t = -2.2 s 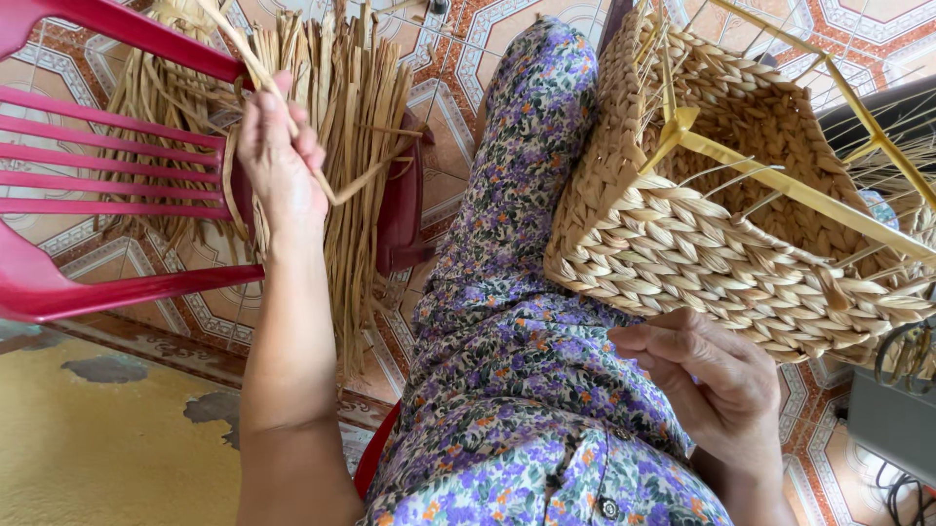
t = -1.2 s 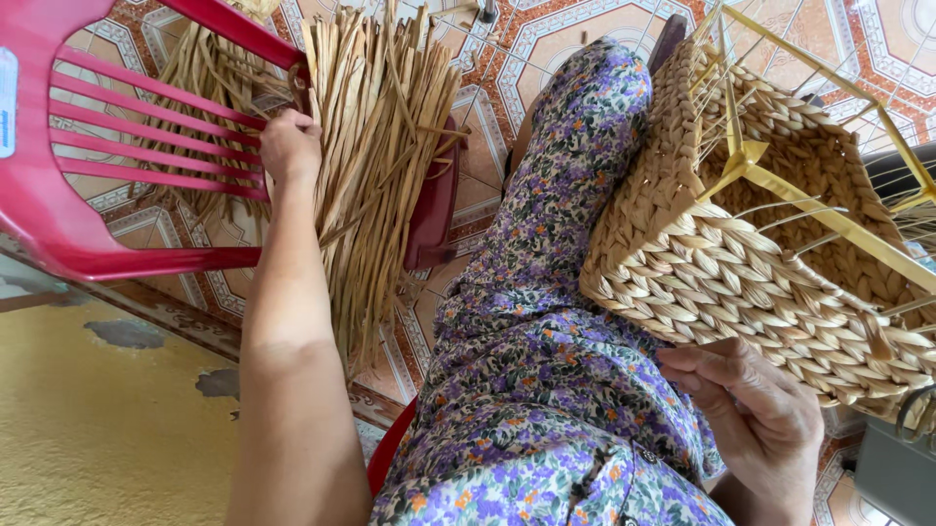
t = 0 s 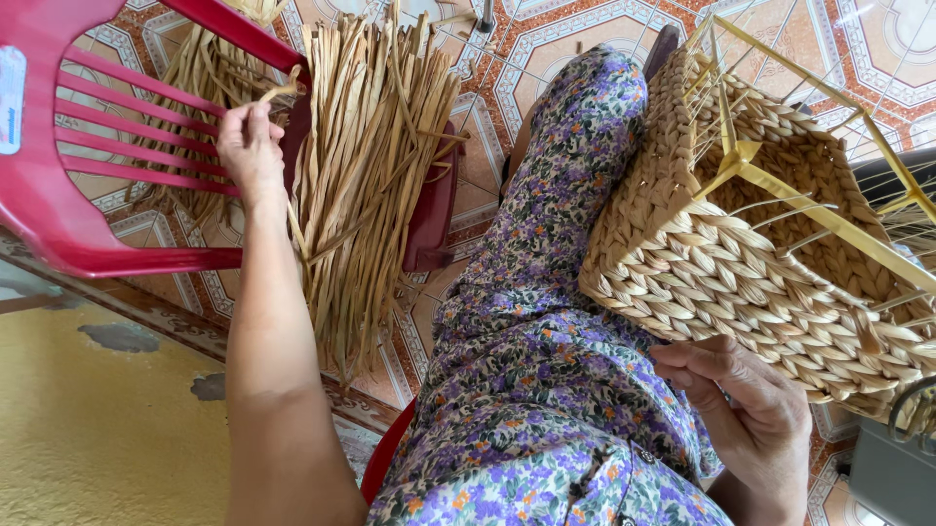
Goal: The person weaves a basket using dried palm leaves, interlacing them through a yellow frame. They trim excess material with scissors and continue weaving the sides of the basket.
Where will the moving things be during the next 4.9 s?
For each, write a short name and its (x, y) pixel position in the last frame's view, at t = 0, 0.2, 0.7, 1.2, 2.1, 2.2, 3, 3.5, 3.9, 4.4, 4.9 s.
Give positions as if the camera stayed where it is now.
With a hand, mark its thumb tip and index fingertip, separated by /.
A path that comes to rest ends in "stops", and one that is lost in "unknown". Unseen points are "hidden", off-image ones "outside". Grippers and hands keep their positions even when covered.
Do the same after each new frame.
woven basket with yellow frame: (760, 234) (760, 234) (760, 234) (760, 234) (760, 234) (760, 234) (760, 234) (782, 224) (770, 227) (770, 224) (770, 217)
thin dried palm leaf strand: (288, 205) (301, 180) (708, 355) (839, 390) (828, 359) (813, 361) (815, 351) (755, 387) (731, 432) (716, 418) (768, 354)
left hand: (259, 104)/(268, 104) (271, 84)/(288, 82) (663, 354)/(672, 335) (684, 349)/(703, 329) (671, 246)/(683, 227) (659, 247)/(667, 226) (738, 296)/(733, 282) (778, 315)/(871, 281) (803, 316)/(837, 281) (811, 306)/(851, 281) (746, 269)/(791, 220)
right hand: (681, 370)/(671, 353) (672, 369)/(662, 353) (725, 373)/(696, 340) outside outside outside/(913, 429) (853, 299)/(893, 296) (877, 280)/(916, 275) (882, 325)/(913, 303) (851, 310)/(868, 321) (856, 320)/(867, 311)

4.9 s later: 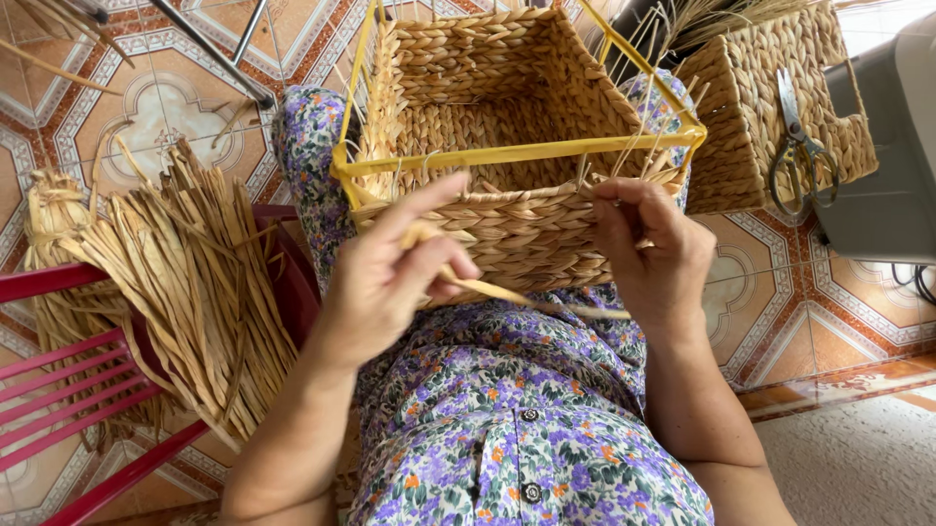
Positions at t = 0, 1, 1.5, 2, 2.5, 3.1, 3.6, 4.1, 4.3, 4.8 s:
woven basket with yellow frame: (509, 152) (499, 169) stops
thin dried palm leaf strand: (519, 300) (238, 319) (170, 324) (207, 344) hidden hidden hidden hidden hidden hidden
wide dried palm leaf strand: hidden hidden hidden hidden (117, 316) (558, 301) (666, 290) (551, 317) (517, 338) (517, 329)
right hand: (606, 201)/(607, 190) (478, 372)/(461, 352) (475, 373)/(455, 343) (483, 364)/(462, 337) (478, 351)/(460, 332) (652, 287)/(623, 281) (891, 293)/(851, 290) (630, 320)/(623, 297) (530, 357)/(526, 321) (543, 333)/(546, 324)

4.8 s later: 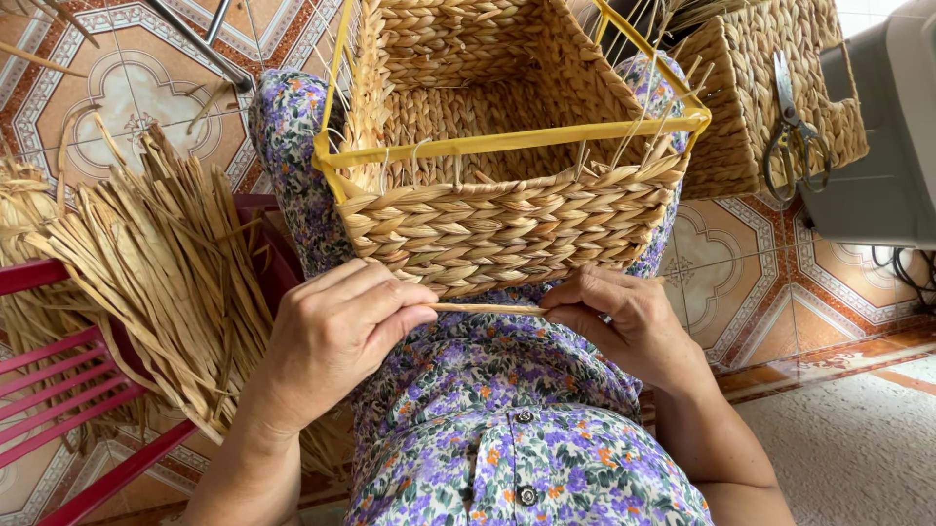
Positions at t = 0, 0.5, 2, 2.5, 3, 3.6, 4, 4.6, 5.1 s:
wide dried palm leaf strand: (526, 310) (625, 259) (637, 269) (643, 256) (587, 231) (517, 185) (455, 198) (473, 198) (442, 261)
left hand: (433, 318)/(421, 303) (397, 261)/(390, 239) (409, 236)/(409, 216) (416, 232)/(414, 203) (453, 189)/(457, 154) (416, 211)/(399, 224) (326, 265)/(317, 265) (292, 273)/(276, 262) (462, 268)/(452, 255)
right hand: (552, 314)/(555, 304) (651, 275)/(656, 264) (671, 284)/(678, 269) (677, 271)/(678, 259) (609, 238)/(615, 225) (550, 196)/(561, 192) (494, 215)/(499, 196) (517, 231)/(533, 219) (518, 282)/(491, 261)

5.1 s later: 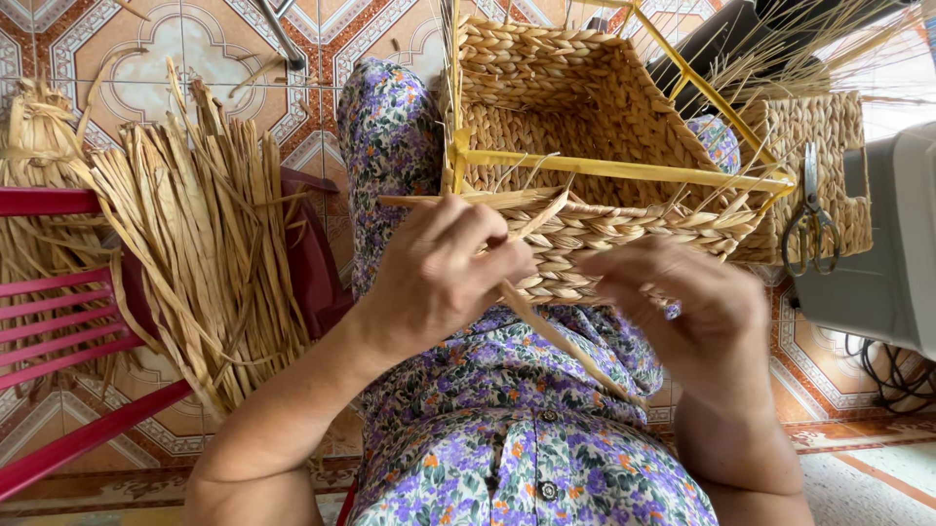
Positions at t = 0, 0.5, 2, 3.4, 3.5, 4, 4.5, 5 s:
woven basket with yellow frame: (600, 164) (589, 162) (592, 160) (580, 155) stops
wide dried palm leaf strand: (512, 256) (399, 279) (520, 208) (546, 193) (570, 219) (187, 280) outside (108, 233)
left hand: (529, 265)/(526, 251) (379, 259)/(411, 269) (508, 237)/(497, 197) (367, 234)/(348, 193) (377, 250)/(360, 213) outside outside (182, 267)/(162, 242)
right hand: (594, 287)/(576, 263) (525, 213)/(525, 188) (539, 190)/(539, 177) (782, 177)/(786, 173) (843, 196)/(846, 190) (617, 337)/(602, 316) (591, 326)/(567, 293) (565, 328)/(538, 296)

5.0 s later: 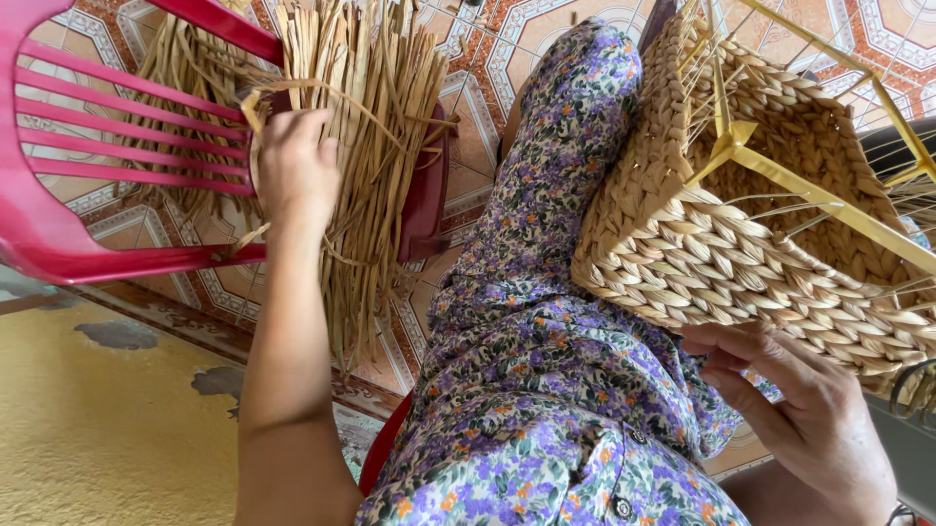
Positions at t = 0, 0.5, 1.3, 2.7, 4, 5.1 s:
woven basket with yellow frame: (753, 212) (753, 212) (753, 212) (753, 212) (753, 212) (774, 216)
wide dried palm leaf strand: (278, 91) (290, 85) (296, 90) (755, 256) (868, 377) (931, 334)
narrow dried palm leaf strand: hidden (276, 34) (272, 28) (786, 271) (872, 395) (931, 357)
left hand: (322, 151)/(316, 119) (287, 48)/(291, 51) (285, 44)/(294, 46) (761, 294)/(761, 330) (773, 255)/(790, 248) (768, 229)/(748, 227)
right hand: (712, 373)/(699, 330) (709, 374)/(694, 329) (693, 348)/(682, 321) (833, 244)/(819, 228) outside/(909, 381) (823, 257)/(849, 268)

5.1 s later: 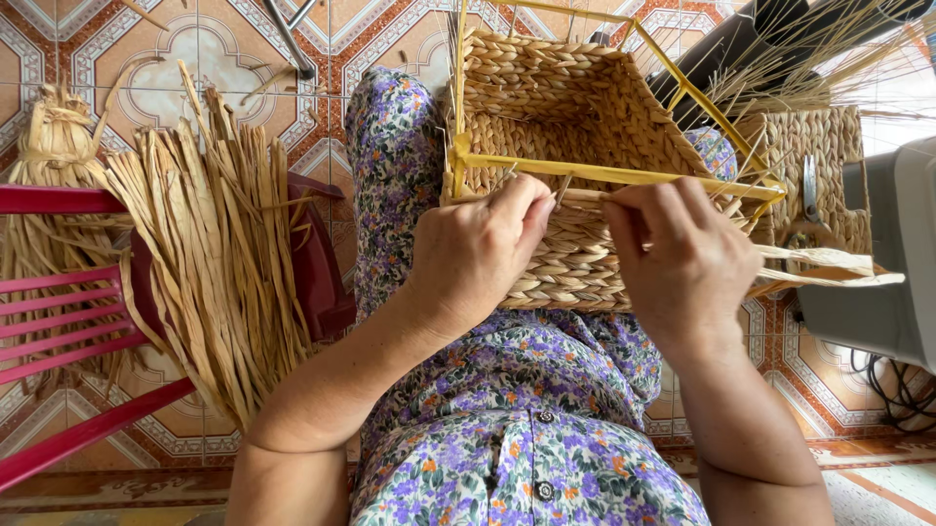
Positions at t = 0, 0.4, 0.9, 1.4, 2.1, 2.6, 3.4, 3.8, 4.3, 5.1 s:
wide dried palm leaf strand: (702, 241) (647, 218) (569, 203) (544, 204) (521, 219) (477, 246) (466, 230) (413, 217) (449, 189) (458, 186)
narrow dried palm leaf strand: (709, 260) (655, 233) (572, 209) (550, 210) (514, 230) (492, 264) (500, 252) (421, 227) (465, 207) (483, 207)
left hand: (550, 203)/(534, 208) (522, 227)/(509, 231) (424, 256)/(417, 252) (377, 266)/(369, 261) (521, 265)/(515, 252) (498, 254)/(496, 208) (528, 256)/(525, 230) (409, 217)/(402, 199) (507, 269)/(480, 229) (459, 222)/(457, 214)
right hand: (610, 205)/(630, 208) (575, 194)/(592, 191) (579, 215)/(590, 196) (577, 227)/(585, 203) (597, 269)/(588, 230) (534, 204)/(539, 191) (537, 190)/(537, 177) (534, 202)/(522, 189) (544, 191)/(551, 173) (519, 227)/(512, 182)

